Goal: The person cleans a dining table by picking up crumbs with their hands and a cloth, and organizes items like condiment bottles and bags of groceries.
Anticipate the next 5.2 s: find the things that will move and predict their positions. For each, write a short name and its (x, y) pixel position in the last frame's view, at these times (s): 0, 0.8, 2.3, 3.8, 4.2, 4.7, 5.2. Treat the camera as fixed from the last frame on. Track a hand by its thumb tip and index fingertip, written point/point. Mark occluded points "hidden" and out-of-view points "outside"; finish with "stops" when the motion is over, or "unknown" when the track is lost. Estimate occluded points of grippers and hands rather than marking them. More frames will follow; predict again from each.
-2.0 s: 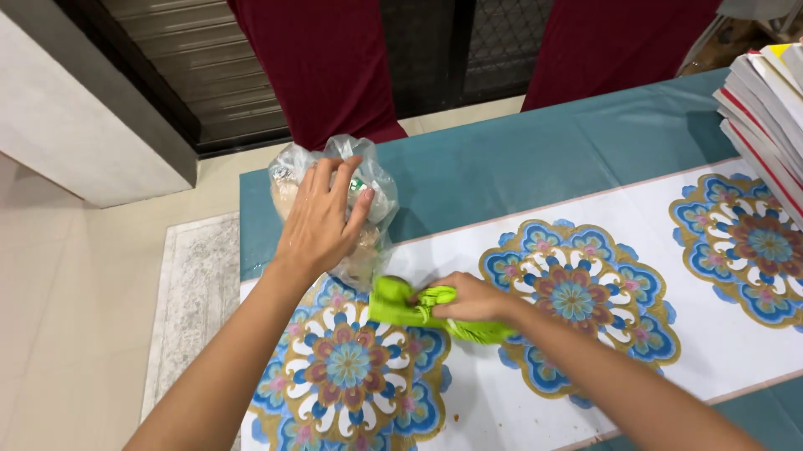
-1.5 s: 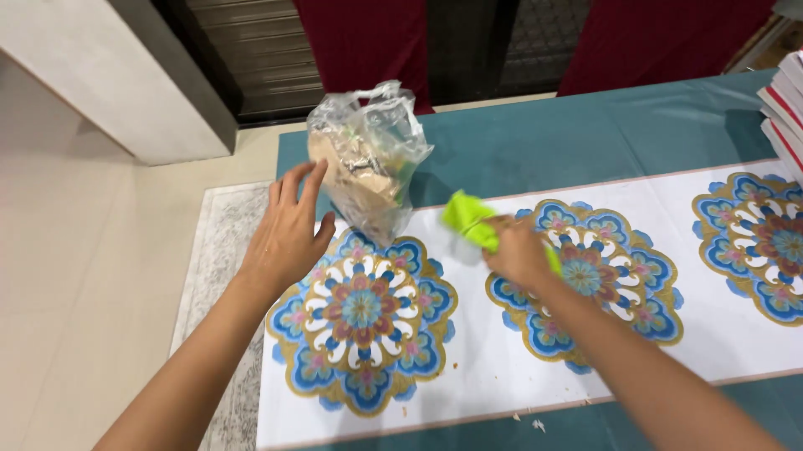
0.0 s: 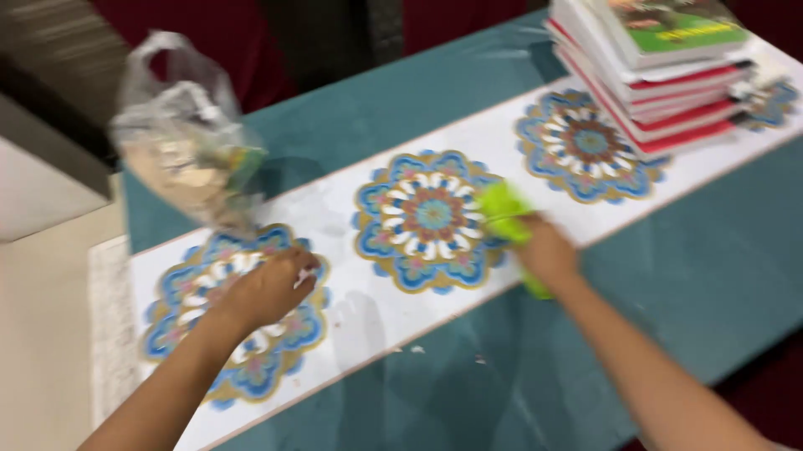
lime green cloth: (511, 223) (409, 282) (525, 316) (559, 265) (544, 193) (487, 216) (363, 282)
left hand: (312, 280)/(315, 269) (328, 269)/(331, 260) (315, 307)/(321, 295) (324, 286)/(332, 270) (359, 227)/(369, 217) (358, 227)/(368, 215) (309, 276)/(313, 247)
right hand: (512, 248)/(520, 220) (421, 302)/(404, 276) (514, 322)/(534, 293) (552, 266)/(566, 232) (538, 205)/(551, 174) (492, 207)/(489, 193) (382, 307)/(359, 271)

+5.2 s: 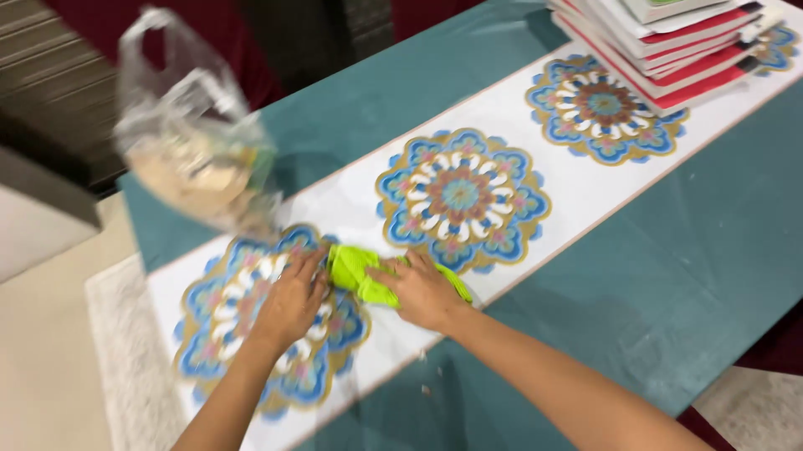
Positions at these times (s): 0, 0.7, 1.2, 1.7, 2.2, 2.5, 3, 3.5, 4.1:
lime green cloth: (376, 278) (379, 368) (360, 304) (342, 239) (282, 263) (244, 356) (291, 363) (421, 332) (503, 385)
left hand: (322, 278)/(322, 249) (252, 415)/(252, 382) (197, 397)/(199, 369) (178, 361)/(182, 336) (139, 359)/(190, 333) (148, 360)/(194, 337) (185, 374)/(198, 343) (252, 378)/(269, 347) (266, 380)/(282, 343)
right hand: (398, 300)/(371, 267) (386, 368)/(377, 336) (372, 314)/(369, 278) (348, 251)/(343, 219) (287, 274)/(275, 239) (265, 367)/(229, 345) (311, 366)/(277, 342) (414, 333)/(412, 297) (507, 399)/(502, 360)

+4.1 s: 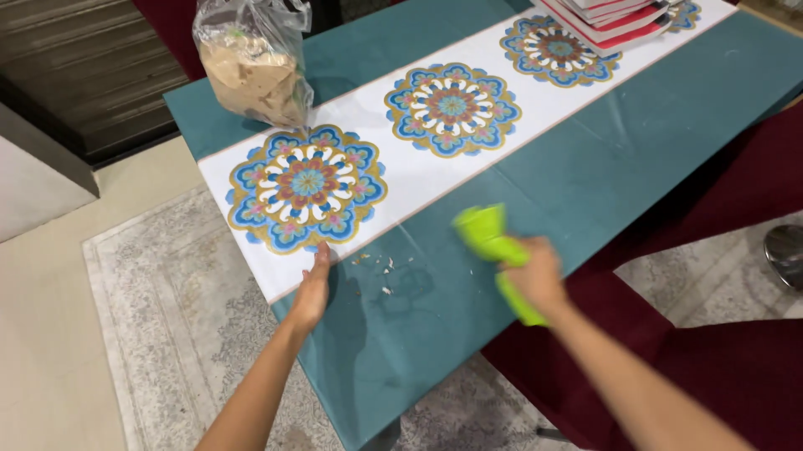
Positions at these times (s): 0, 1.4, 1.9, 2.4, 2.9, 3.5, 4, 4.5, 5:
lime green cloth: (504, 257) (425, 269) (435, 244) (394, 254) (380, 268) (370, 251) (478, 251) (345, 301) (435, 304)
small pile of food crumbs: (383, 266) (383, 266) (383, 266) (383, 266) (383, 266) (383, 266) (383, 266) (336, 312) (345, 318)
left hand: (320, 256)/(324, 243) (287, 290)/(302, 280) (262, 303)/(279, 279) (258, 310)/(269, 281) (264, 309)/(285, 281) (267, 307)/(285, 277) (261, 308)/(281, 276) (269, 323)/(283, 289) (271, 326)/(286, 290)
right hand: (507, 267)/(504, 238) (422, 276)/(427, 258) (425, 232)/(432, 229) (388, 238)/(385, 235) (379, 265)/(351, 251) (361, 257)/(360, 232) (463, 239)/(470, 219) (339, 299)/(329, 273) (426, 292)/(434, 269)

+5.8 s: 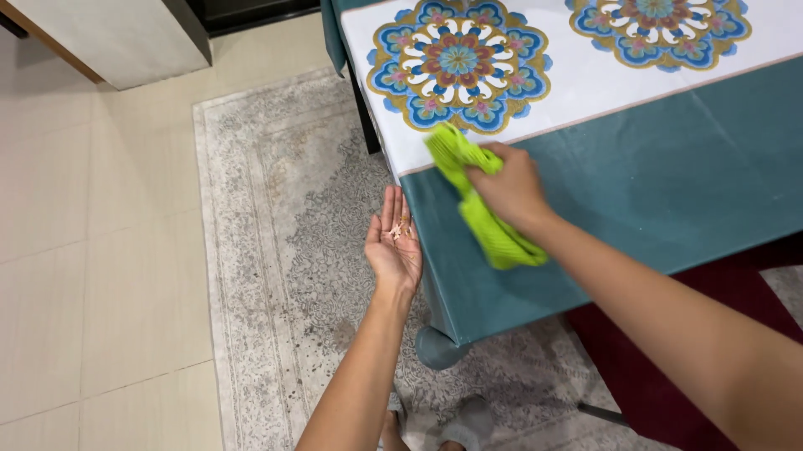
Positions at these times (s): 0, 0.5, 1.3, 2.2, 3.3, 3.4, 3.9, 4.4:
lime green cloth: (479, 198) (461, 223) (461, 258) (556, 218) (620, 197) (632, 184) (511, 179) (475, 185)
small pile of food crumbs: (399, 232) (400, 241) (419, 255) (408, 262) (446, 217) (463, 207) (410, 169) (357, 142)
left hand: (373, 215)/(391, 188) (379, 223)/(402, 198) (402, 241)/(428, 221) (390, 245)/(432, 224) (442, 194)/(476, 174) (462, 179)/(496, 159) (403, 142)/(429, 111) (339, 116)/(366, 85)
right hand: (467, 170)/(476, 149) (447, 200)/(449, 177) (441, 232)/(443, 211) (568, 170)/(618, 146) (598, 195)/(591, 165) (613, 177)/(608, 146) (487, 209)/(471, 180) (460, 201)/(431, 181)

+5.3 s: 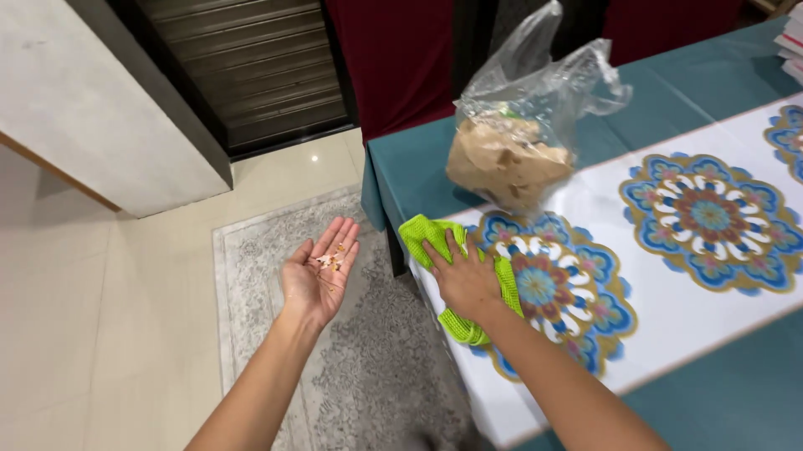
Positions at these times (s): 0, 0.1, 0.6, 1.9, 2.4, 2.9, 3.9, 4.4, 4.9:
lime green cloth: (458, 276) (442, 244) (407, 165) outside outside (754, 313) (591, 110) stops
clear plastic bag of scraps: (517, 144) (517, 144) (517, 144) (517, 144) (517, 144) (517, 144) (533, 153) (520, 130) (528, 147)
small pile of food crumbs: (330, 259) (330, 235) (347, 146) (638, 349) (667, 353) (572, 225) hidden hidden hidden
left hand: (308, 239)/(342, 218) (311, 213)/(345, 195) (334, 125)/(364, 116) (661, 326)/(707, 364) (685, 326)/(728, 362) (609, 208)/(609, 249) (582, 171)/(575, 183) (620, 106)/(595, 154) (630, 76)/(605, 132)
right hand: (434, 270)/(425, 239) (426, 245)/(419, 217) (402, 182)/(409, 157) outside outside (707, 299)/(730, 277) (601, 182)/(607, 155) (594, 139)/(594, 138) (578, 135)/(561, 135)

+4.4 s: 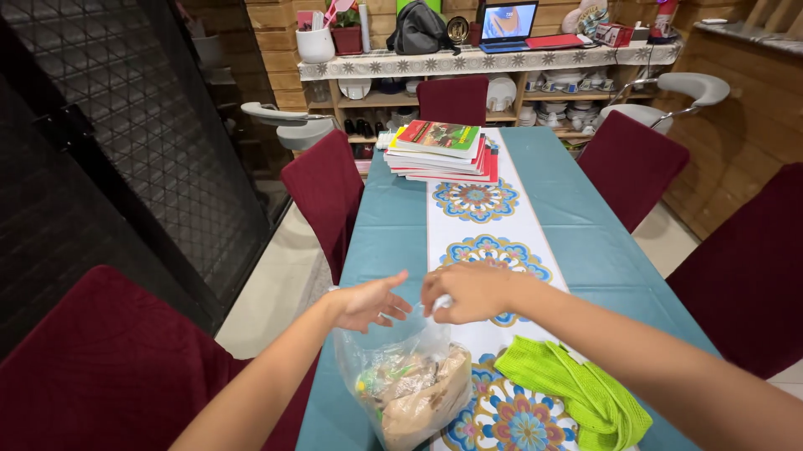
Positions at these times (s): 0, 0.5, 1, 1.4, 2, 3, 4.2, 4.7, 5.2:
clear plastic bag of scraps: (408, 382) (413, 379) (415, 382) (410, 378) (426, 312) (486, 354) (482, 357) (490, 372) (491, 380)
left hand: (406, 277)/(408, 308) (391, 255)/(400, 291) (391, 309)/(398, 296) (389, 324)/(347, 332) (358, 253)/(385, 250) (452, 294)/(461, 284) (411, 252)/(410, 251) (400, 386)/(393, 372) (393, 384)/(397, 383)
right hand: (443, 325)/(434, 320) (416, 325)/(400, 332) (430, 329)/(415, 325) (474, 311)/(476, 300) (435, 269)/(423, 235) (463, 296)/(464, 305) (499, 315)/(525, 321) (488, 358)/(504, 362) (513, 378)/(544, 379)

